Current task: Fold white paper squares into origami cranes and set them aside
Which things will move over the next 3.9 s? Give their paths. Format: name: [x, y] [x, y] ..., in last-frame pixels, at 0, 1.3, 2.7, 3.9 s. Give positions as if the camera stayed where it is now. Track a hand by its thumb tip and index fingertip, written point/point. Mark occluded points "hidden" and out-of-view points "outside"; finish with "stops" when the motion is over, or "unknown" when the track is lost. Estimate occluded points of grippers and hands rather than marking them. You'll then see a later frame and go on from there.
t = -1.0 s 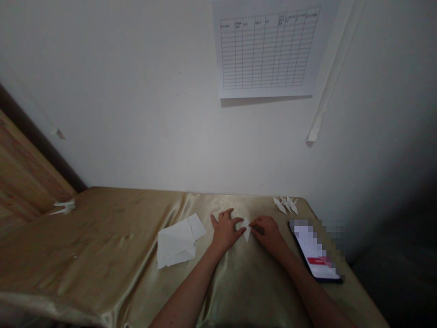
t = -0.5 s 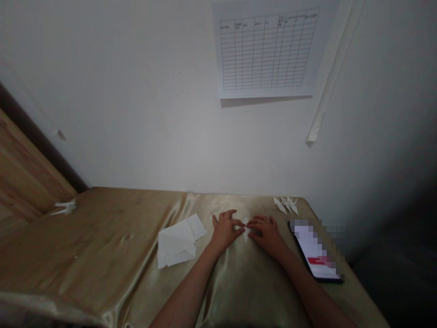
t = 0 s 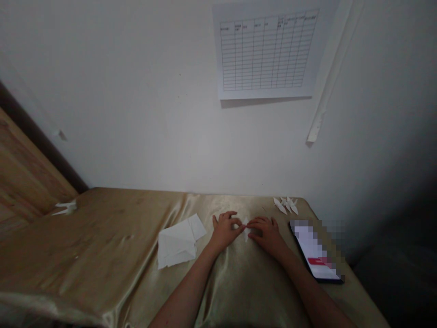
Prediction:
left hand: [244, 227]/[242, 228] [243, 241]/[244, 229] [246, 236]/[244, 230] [245, 229]/[245, 231]

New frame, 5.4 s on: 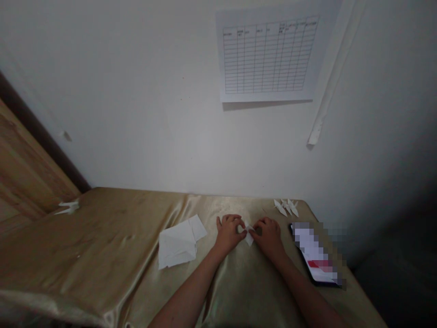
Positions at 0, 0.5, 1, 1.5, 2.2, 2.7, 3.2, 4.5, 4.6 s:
left hand: [246, 232]/[245, 229] [246, 231]/[246, 227] [245, 233]/[245, 227] [245, 241]/[244, 228] [246, 246]/[245, 226] [246, 247]/[243, 226] [247, 241]/[243, 229] [245, 226]/[245, 226] [245, 225]/[246, 225]

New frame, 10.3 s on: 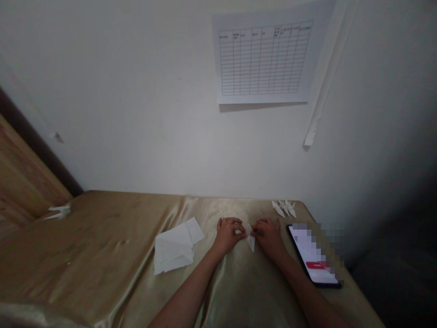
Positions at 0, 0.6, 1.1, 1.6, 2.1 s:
right hand: [254, 232]/[249, 232] [253, 234]/[248, 231] [253, 235]/[248, 232] [252, 235]/[248, 231] [247, 240]/[246, 232]

